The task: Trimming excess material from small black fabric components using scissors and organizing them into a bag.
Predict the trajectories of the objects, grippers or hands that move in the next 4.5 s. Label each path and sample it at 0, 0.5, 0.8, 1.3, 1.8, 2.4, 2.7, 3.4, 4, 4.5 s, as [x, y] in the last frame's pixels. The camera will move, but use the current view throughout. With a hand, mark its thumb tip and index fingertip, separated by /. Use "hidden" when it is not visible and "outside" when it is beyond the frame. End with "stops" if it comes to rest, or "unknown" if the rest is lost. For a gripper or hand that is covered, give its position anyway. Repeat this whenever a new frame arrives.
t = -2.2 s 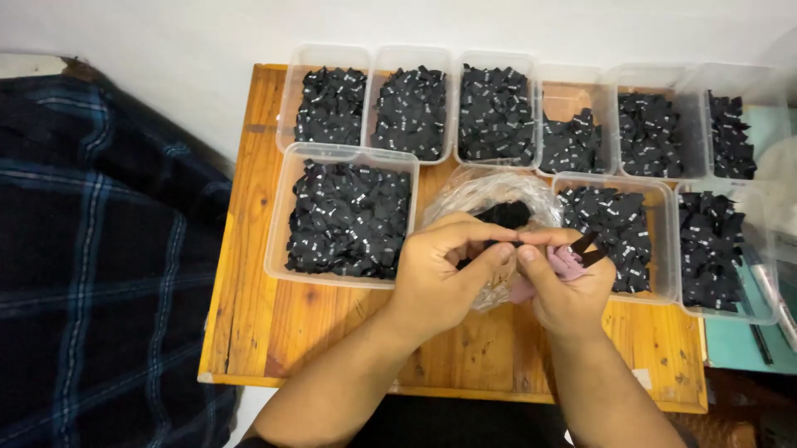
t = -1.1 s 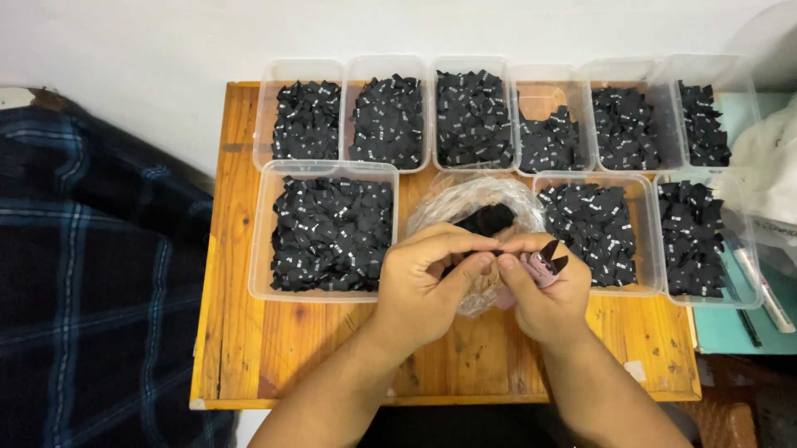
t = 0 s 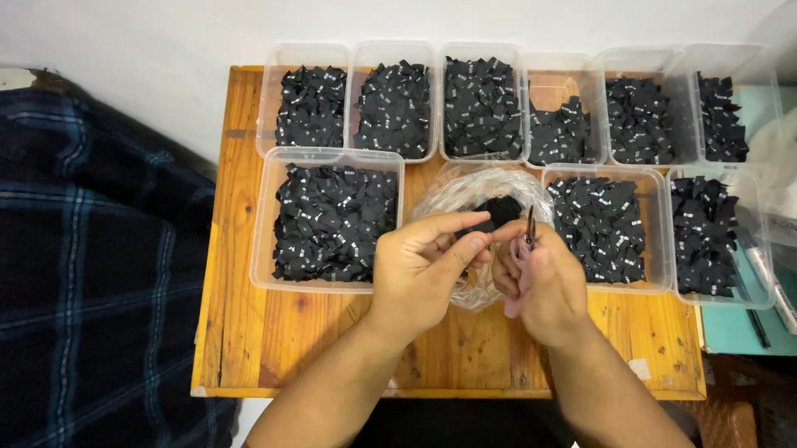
thread snips with pink-wrapped handle: [526, 246] [512, 252] [510, 251] [503, 257] stops
black fabric label strip: [481, 229] [478, 232] [474, 230] [475, 236] [480, 246] stops
left hand: [482, 236]/[485, 214] [475, 234]/[479, 225] [472, 235]/[476, 224] [472, 242]/[475, 231] [484, 249]/[481, 241] [485, 248]/[485, 248] stops
right hand: [545, 251]/[496, 237] [518, 258]/[484, 257] [516, 255]/[485, 261] [498, 259]/[478, 269] [498, 268]/[481, 278] [501, 266]/[482, 276] [499, 265]/[482, 278] [503, 268]/[490, 284] stops

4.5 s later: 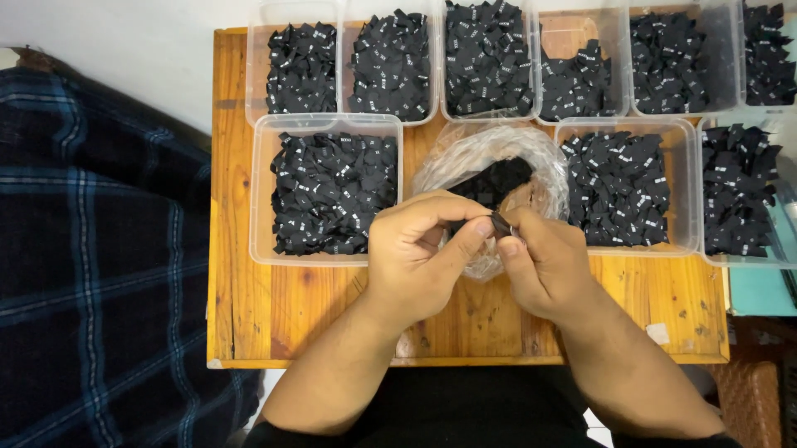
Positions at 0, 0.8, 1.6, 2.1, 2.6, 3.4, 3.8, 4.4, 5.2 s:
thread snips with pink-wrapped handle: [508, 229] [507, 231] [493, 222] [491, 219] [493, 224] [490, 223] [503, 214] [495, 224] [497, 225]
black fabric label strip: [486, 218] [486, 221] [480, 211] [474, 212] [475, 210] [473, 212] [478, 204] [471, 205] [475, 211]
left hand: [487, 217]/[490, 220] [490, 219]/[494, 224] [476, 208]/[480, 210] [469, 207]/[477, 209] [472, 209]/[479, 210] [471, 210]/[478, 214] [474, 207]/[481, 205] [471, 208]/[477, 204] [477, 214]/[481, 208]
right hand: [508, 238]/[497, 248] [508, 239]/[498, 247] [501, 224]/[501, 256] [496, 217]/[496, 264] [502, 224]/[500, 261] [498, 225]/[491, 255] [516, 215]/[503, 253] [502, 234]/[491, 252] [504, 229]/[492, 248]

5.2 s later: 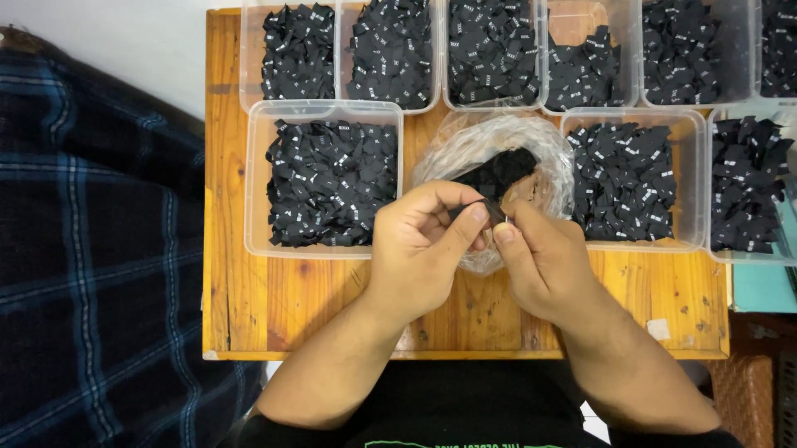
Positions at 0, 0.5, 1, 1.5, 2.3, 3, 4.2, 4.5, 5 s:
thread snips with pink-wrapped handle: [499, 218] [513, 213] [502, 224] [501, 222] [501, 223] [498, 222] [557, 236] stops
black fabric label strip: [477, 203] [482, 204] [479, 208] [478, 209] [477, 209] [475, 210] [501, 214] [498, 214] [492, 211]
left hand: [480, 206]/[483, 200] [485, 208]/[486, 201] [478, 209]/[484, 206] [481, 212]/[484, 212] [475, 211]/[481, 213] [475, 212]/[481, 214] [497, 215]/[510, 197] [501, 220]/[509, 191] [497, 220]/[499, 184]
right hand: [507, 221]/[493, 241] [524, 215]/[506, 247] [505, 228]/[494, 245] [505, 229]/[494, 246] [507, 228]/[496, 247] [504, 226]/[495, 247] [506, 217]/[515, 210] stops

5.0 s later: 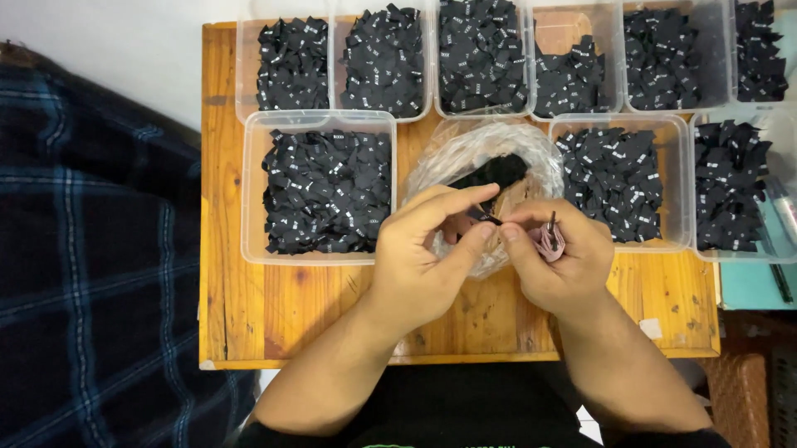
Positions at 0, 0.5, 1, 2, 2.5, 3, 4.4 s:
black fabric label strip: [486, 215] [485, 218] [501, 231] stops
left hand: [490, 224]/[491, 188] [488, 228]/[479, 168] [501, 244]/[488, 171] [504, 247]/[505, 194] [502, 248]/[504, 193] [506, 248]/[508, 193] [508, 248]/[511, 212]

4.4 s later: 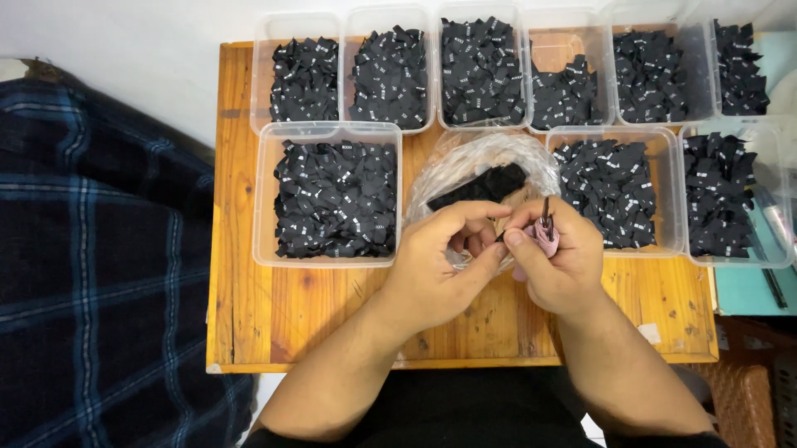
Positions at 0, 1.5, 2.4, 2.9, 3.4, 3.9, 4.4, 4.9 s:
black fabric label strip: [501, 236] [498, 234] [498, 231] [496, 229] [497, 231] [497, 226] [491, 226] [487, 220]
left hand: [507, 247]/[510, 213] [507, 243]/[506, 219] [504, 238]/[503, 231] [500, 237]/[500, 232] [501, 237]/[499, 234] [501, 233]/[501, 228] [487, 224]/[492, 214] [478, 217]/[483, 205]
right hand: [506, 231]/[510, 231] [501, 226]/[506, 228] [505, 231]/[510, 233] [506, 228]/[510, 229] [500, 231]/[507, 231] [505, 227]/[508, 227] [493, 223]/[497, 220] [502, 227]/[502, 223]

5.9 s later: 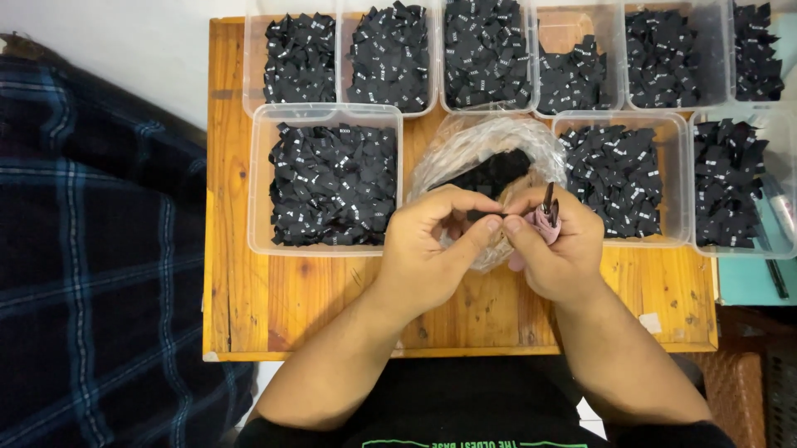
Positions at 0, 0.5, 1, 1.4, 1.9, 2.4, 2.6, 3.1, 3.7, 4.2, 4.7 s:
thread snips with pink-wrapped handle: [547, 219] [549, 214] [510, 217] [496, 220] [490, 225] [492, 226] [491, 226] [490, 226] [498, 221] [496, 225] [542, 205]
black fabric label strip: [496, 215] [483, 208] [459, 199] [461, 198] [465, 205] [466, 208] [466, 209] [465, 210] [466, 208] [473, 214] [489, 220]
left hand: [502, 221]/[501, 206] [484, 211]/[485, 202] [468, 201]/[455, 177] [467, 202]/[459, 187] [467, 210]/[443, 188] [470, 216]/[444, 194] [470, 216]/[445, 196] [469, 218]/[442, 196] [467, 214]/[440, 194] [480, 219]/[457, 198] [466, 203]/[497, 201]
right hand: [504, 216]/[508, 214] [536, 212]/[513, 210] [513, 221]/[489, 237] [496, 226]/[473, 232] [494, 231]/[479, 241] [494, 232]/[479, 244] [494, 232]/[477, 244] [495, 230]/[477, 247] [501, 225]/[482, 249] [497, 230]/[481, 245] [532, 202]/[512, 197]

